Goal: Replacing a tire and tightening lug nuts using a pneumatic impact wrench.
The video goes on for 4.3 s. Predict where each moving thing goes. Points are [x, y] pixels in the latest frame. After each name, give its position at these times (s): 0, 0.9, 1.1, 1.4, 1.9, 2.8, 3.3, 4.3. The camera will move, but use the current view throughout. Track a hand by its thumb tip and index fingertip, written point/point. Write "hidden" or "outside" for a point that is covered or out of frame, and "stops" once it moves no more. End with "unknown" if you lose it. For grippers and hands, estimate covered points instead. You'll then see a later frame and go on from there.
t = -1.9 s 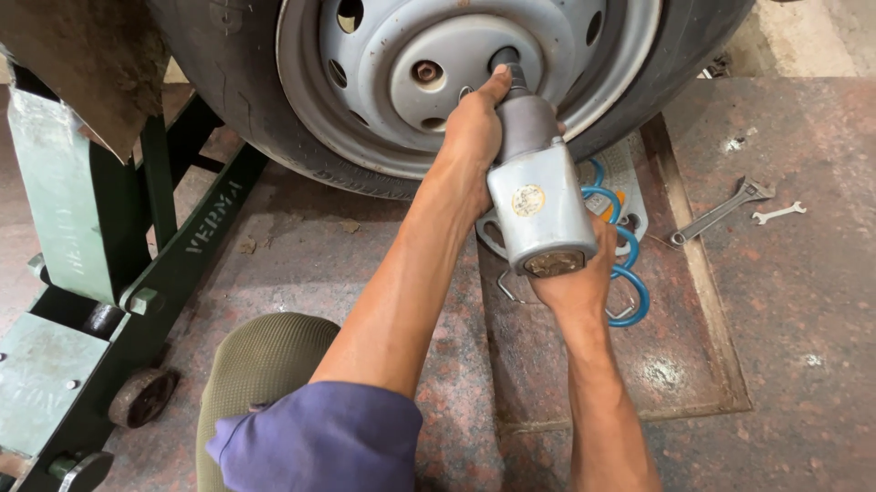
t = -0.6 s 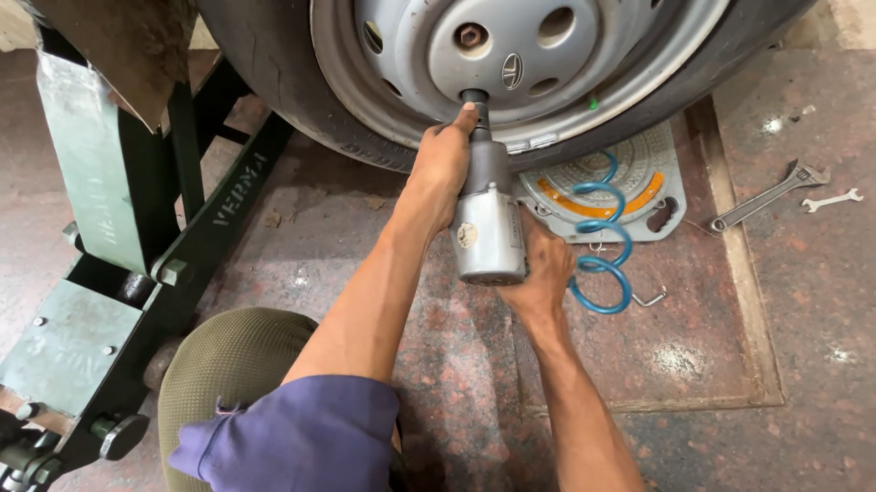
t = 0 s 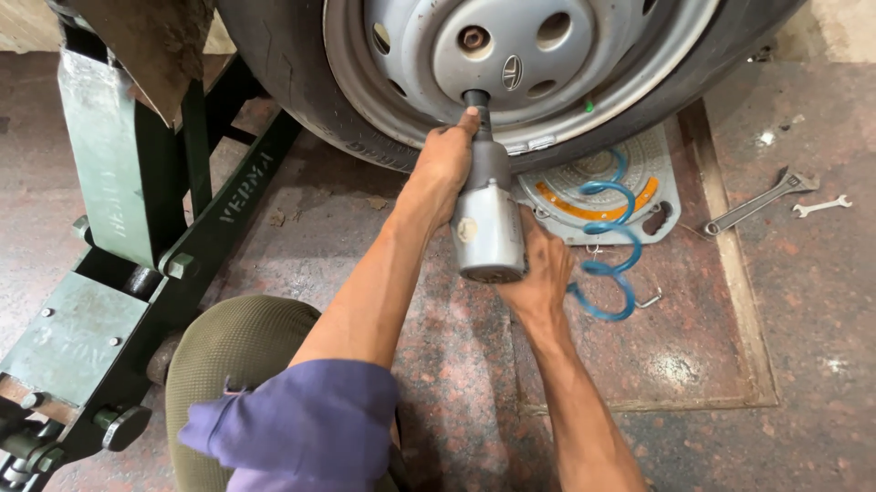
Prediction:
silver pneumatic impact wrench: [487, 216] [497, 195] [506, 194] [499, 182] [492, 182] [522, 219] [565, 214] [566, 212]
blue coiled air hose: [609, 239] [606, 240] [600, 241] [605, 232] [603, 231] [629, 234] [666, 238] [665, 239]
left hand: [475, 105]/[484, 140] [471, 56]/[515, 96] [489, 43]/[516, 90] [459, 42]/[508, 85] [466, 44]/[505, 91] [485, 87]/[526, 124] [551, 103]/[570, 136] [531, 101]/[577, 128]
right hand: [481, 268]/[522, 209] [485, 231]/[522, 185] [483, 227]/[516, 186] [484, 224]/[517, 188] [482, 220]/[511, 173] [502, 253]/[548, 194] [560, 241]/[586, 205] [555, 233]/[579, 202]

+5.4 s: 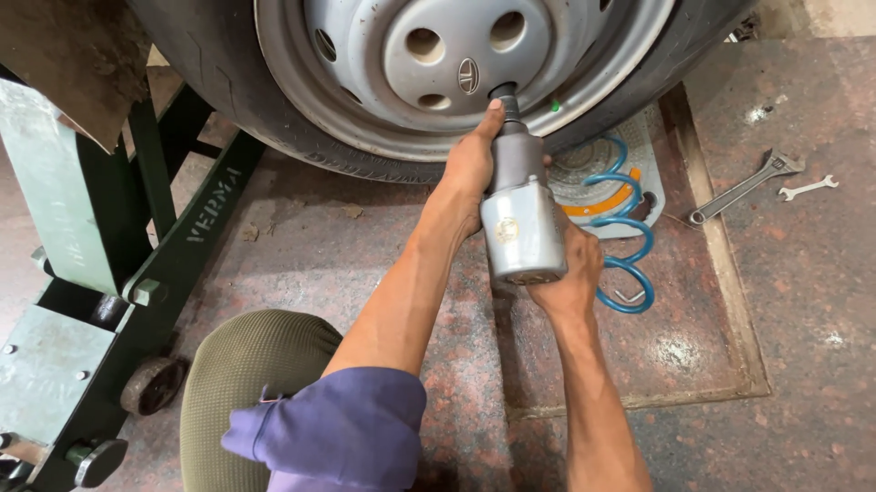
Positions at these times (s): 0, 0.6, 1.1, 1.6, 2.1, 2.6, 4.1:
silver pneumatic impact wrench: [523, 216] [532, 229] [547, 173] [543, 173] [464, 183] [447, 189] [458, 220]
blue coiled air hose: [620, 230] [611, 249] [617, 244] [624, 253] [568, 245] [548, 245] [584, 237]
left hand: [495, 99]/[528, 135] [502, 109]/[539, 144] [508, 28]/[543, 75] [507, 30]/[538, 65] [412, 56]/[462, 81] [403, 37]/[445, 70] [433, 97]/[425, 127]
right hand: [510, 237]/[533, 207] [511, 250]/[539, 214] [515, 218]/[536, 195] [519, 221]/[541, 196] [456, 242]/[486, 202] [438, 240]/[471, 199] [461, 266]/[498, 207]

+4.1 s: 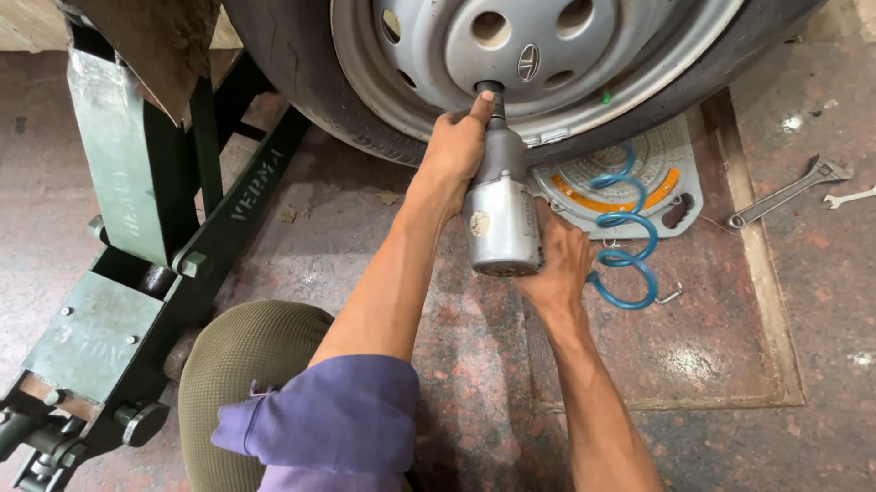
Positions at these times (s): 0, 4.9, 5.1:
right hand: [501, 254]/[540, 198] outside unknown

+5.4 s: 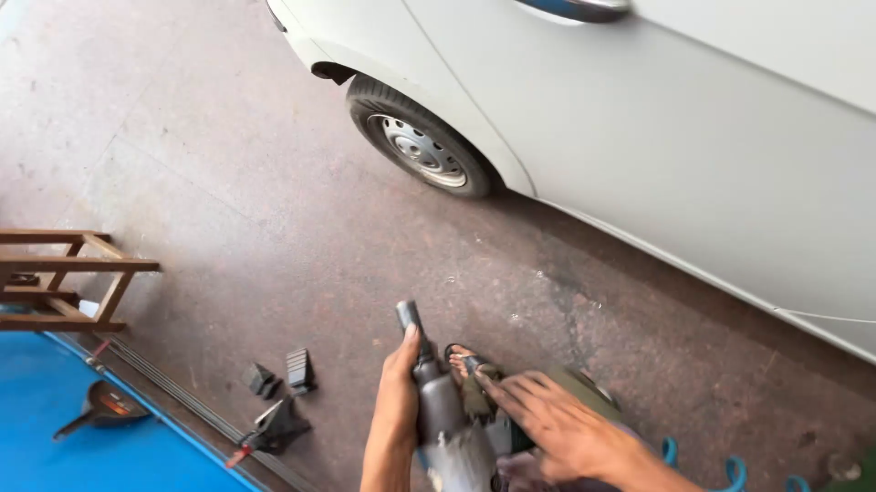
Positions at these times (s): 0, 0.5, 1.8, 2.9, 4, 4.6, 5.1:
silver pneumatic impact wrench: [452, 437] [353, 258] [408, 193] [407, 206] [423, 204] [411, 205] [411, 198]
blue coiled air hose: [732, 471] [513, 261] [442, 228] [443, 246] [462, 248] [455, 248] [453, 241]
left hand: [406, 324]/[430, 349] [333, 190]/[356, 211] [417, 144]/[428, 155] [419, 160]/[424, 177] [435, 158]/[442, 169] [418, 164]/[425, 174] [419, 156]/[427, 164]
right hand: [516, 464]/[492, 375] [378, 292]/[385, 250] [418, 208]/[424, 193] [419, 222]/[424, 206] [437, 218]/[441, 207] [425, 221]/[428, 207] [424, 215]/[428, 201]

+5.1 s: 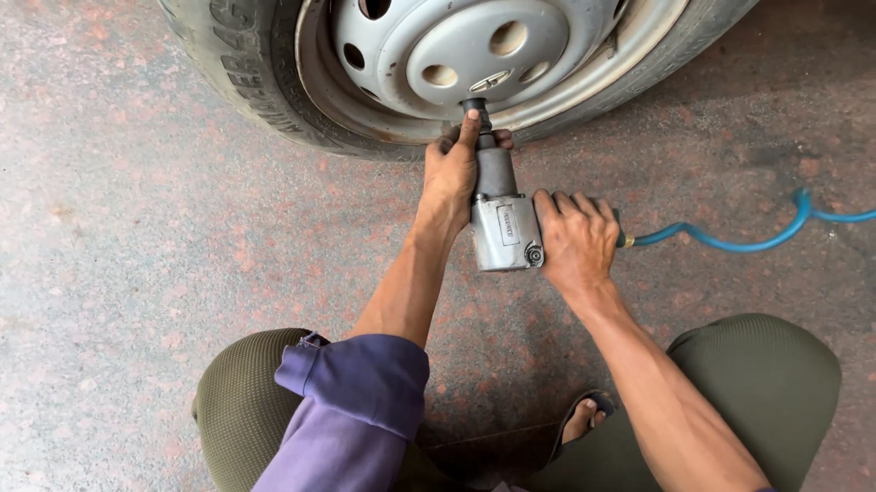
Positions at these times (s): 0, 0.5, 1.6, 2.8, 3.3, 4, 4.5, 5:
silver pneumatic impact wrench: [504, 221] [507, 259] [477, 209] outside outside hidden hidden hidden
blue coiled air hose: [766, 239] [778, 287] [748, 252] outside hidden outside outside outside
left hand: [474, 110]/[485, 124] [465, 150]/[487, 164] [439, 85]/[446, 100] [557, 342]/[585, 373] unknown
right hand: [548, 237]/[545, 202] [558, 270]/[549, 229] [519, 234]/[521, 179] outside/[859, 425] unknown

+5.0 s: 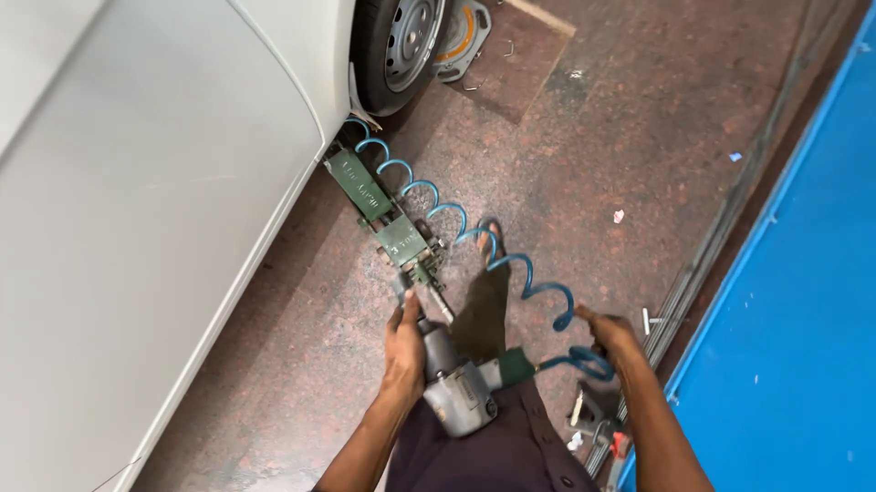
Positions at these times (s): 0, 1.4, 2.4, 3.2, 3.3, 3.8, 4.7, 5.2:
silver pneumatic impact wrench: [458, 392] [667, 68] outside outside outside outside outside outside
blue coiled air hose: [479, 235] [560, 47] outside outside outside outside outside outside
left hand: [408, 289]/[416, 301] [595, 64]/[600, 83] outside outside outside outside outside outside
right hand: [579, 306]/[586, 325] [646, 23]/[659, 34] outside outside outside outside outside outside

